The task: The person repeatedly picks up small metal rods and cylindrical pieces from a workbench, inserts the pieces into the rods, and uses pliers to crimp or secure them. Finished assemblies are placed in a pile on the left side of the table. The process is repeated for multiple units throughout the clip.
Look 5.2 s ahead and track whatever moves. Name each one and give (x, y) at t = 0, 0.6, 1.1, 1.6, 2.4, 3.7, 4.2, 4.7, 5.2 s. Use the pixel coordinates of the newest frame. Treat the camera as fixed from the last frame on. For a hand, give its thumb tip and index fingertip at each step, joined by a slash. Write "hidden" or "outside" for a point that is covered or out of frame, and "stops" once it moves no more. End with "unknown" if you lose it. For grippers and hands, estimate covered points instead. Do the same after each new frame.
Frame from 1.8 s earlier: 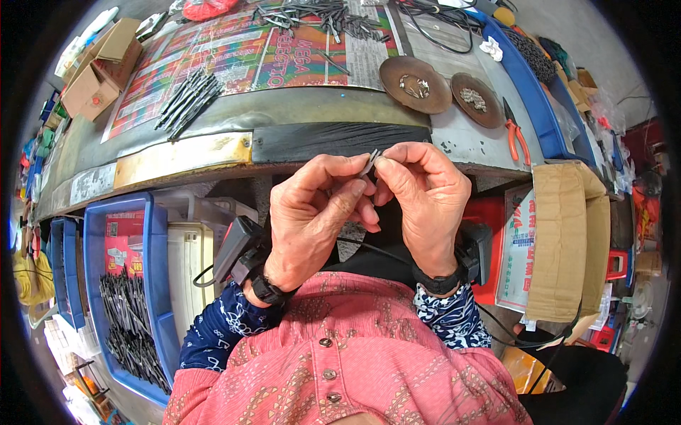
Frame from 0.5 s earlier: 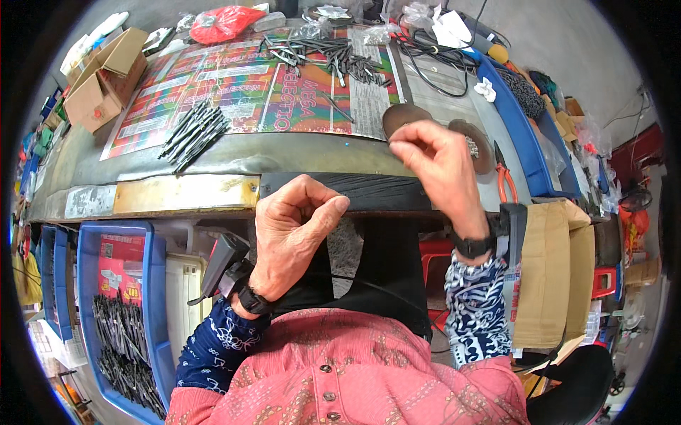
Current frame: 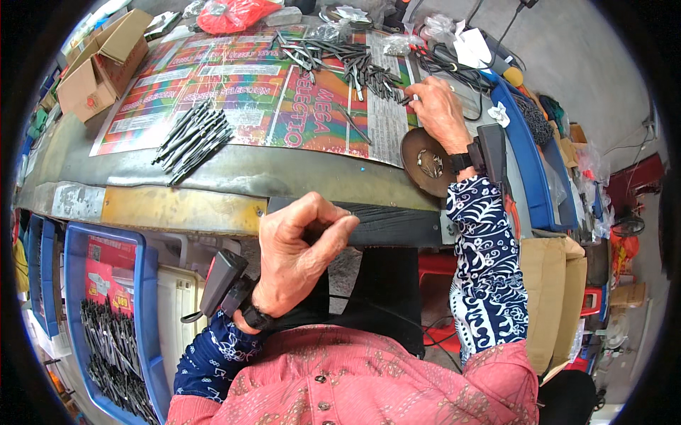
dark metal rod: hidden hidden hidden hidden (382, 263) (374, 238) (383, 206) (389, 207) (392, 207)
orange-handled pliers: (512, 209) (512, 209) (512, 209) (512, 209) (512, 209) (512, 209) (506, 199) (523, 218) (450, 251)
short dark metal piece: (406, 100) (408, 101) (379, 217) (383, 257) (393, 255) (382, 226) (389, 196) (398, 199) (401, 201)
left hand: (351, 221)/(338, 227) (352, 223)/(340, 225) (358, 225)/(349, 230) (374, 258)/(367, 262) (375, 269)/(370, 267) (363, 248)/(363, 246) (376, 217)/(378, 213) (380, 218)/(380, 213) (384, 219)/(379, 219)
right hand: (415, 101)/(409, 92) (414, 104)/(418, 101) (392, 226)/(389, 212) (386, 263)/(389, 250) (409, 245)/(401, 239) (495, 219)/(497, 214) (497, 206)/(512, 201) (508, 237)/(525, 224) (445, 237)/(458, 226)

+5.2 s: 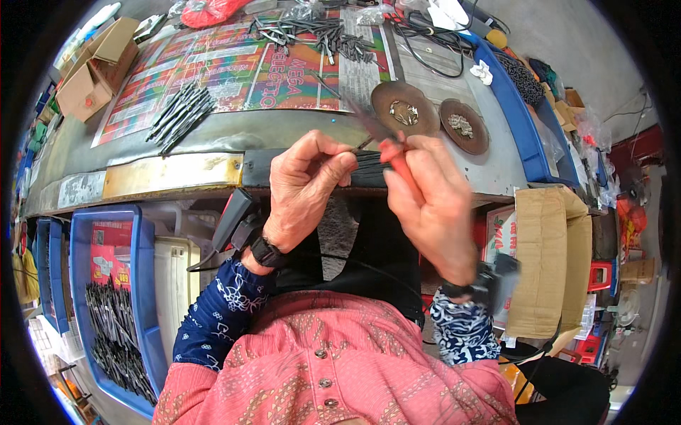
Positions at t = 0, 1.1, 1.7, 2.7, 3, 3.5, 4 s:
dark metal rod: (359, 148) (351, 160) (362, 168) (371, 180) (370, 186) (364, 195) (357, 181)
orange-handled pliers: (390, 151) (497, 150) (501, 158) stops
short dark metal piece: (367, 141) (361, 150) (374, 157) (382, 166) (382, 173) (378, 187) (368, 167)
left hand: (352, 160)/(347, 160) (342, 170)/(347, 164) (349, 183)/(355, 169) (355, 194)/(361, 182) (355, 201)/(361, 192) (341, 202)/(349, 200) (342, 200)/(349, 186)
right hand: (406, 161)/(418, 148) (489, 156)/(501, 155) (452, 147)/(466, 133) (371, 199)/(377, 186) (367, 203)/(374, 190) (364, 198)/(391, 181) (356, 193)/(366, 184)

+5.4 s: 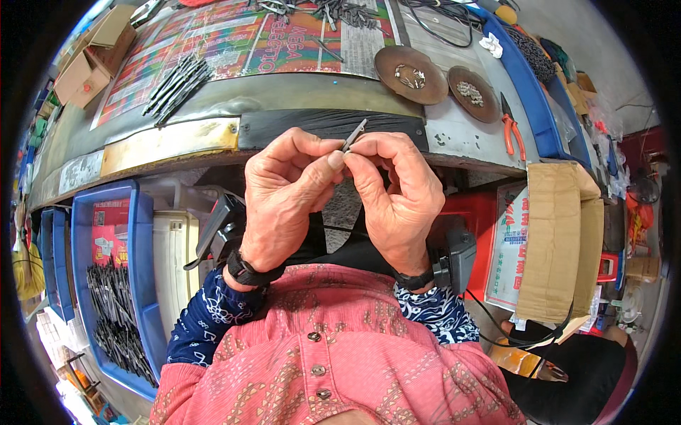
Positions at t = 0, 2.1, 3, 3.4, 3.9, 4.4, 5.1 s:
dark metal rod: (350, 142) (340, 143) (353, 125) (361, 129) (299, 133) stops
short dark metal piece: (361, 126) (350, 127) (359, 116) (367, 120) (314, 126) stops
left hand: (337, 157)/(336, 149) (324, 164)/(327, 153) (330, 158)/(334, 148) (337, 160)/(341, 151) (280, 146)/(283, 139) (373, 128)/(378, 118) (282, 137)/(284, 134)
right hand: (348, 156)/(360, 147) (328, 157)/(350, 156) (329, 132)/(355, 149) (337, 139)/(357, 151) (372, 118)/(383, 133) (386, 117)/(388, 131) (372, 129)/(382, 140)

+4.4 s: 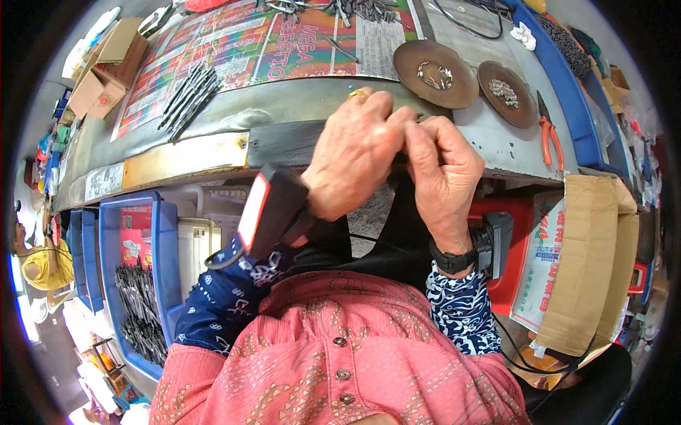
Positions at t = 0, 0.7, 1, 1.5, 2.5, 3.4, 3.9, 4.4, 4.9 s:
dark metal rod: (344, 50) (344, 50) (344, 50) (344, 50) (344, 50) (344, 50) (345, 45) (333, 64) (327, 102)
left hand: (394, 137)/(399, 125) (293, 153)/(293, 150) (359, 143)/(367, 135) (253, 105)/(252, 102) (203, 96)/(203, 93) (339, 45)/(316, 44) (330, 51)/(318, 51) (320, 67)/(315, 63) (339, 114)/(335, 106)
right hand: (403, 128)/(408, 143) (388, 142)/(402, 153) (397, 133)/(406, 142) (408, 146)/(420, 156) (426, 105)/(440, 84) (426, 111)/(438, 97) (432, 106)/(438, 99) (435, 103)/(442, 99) (419, 118)/(426, 113)

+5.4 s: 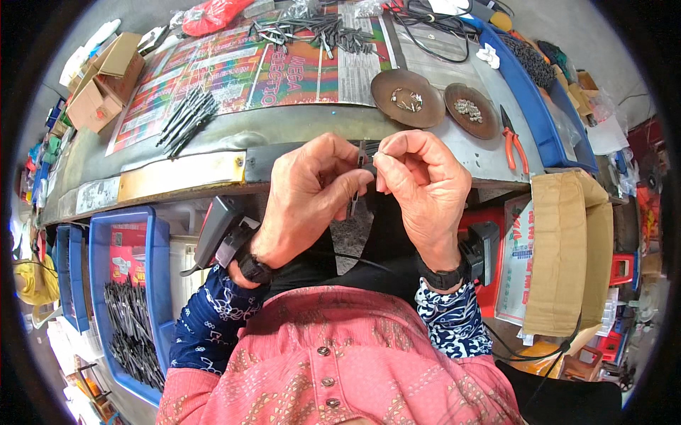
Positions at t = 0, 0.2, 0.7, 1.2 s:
dark metal rod: (358, 181) (360, 193) (359, 195) (352, 190)
left hand: (362, 174)/(357, 166) (373, 189)/(366, 184) (370, 198)/(361, 195) (358, 200)/(350, 193)
right hand: (379, 160)/(384, 148) (379, 167)/(383, 159) (374, 173)/(382, 167) (367, 178)/(375, 170)

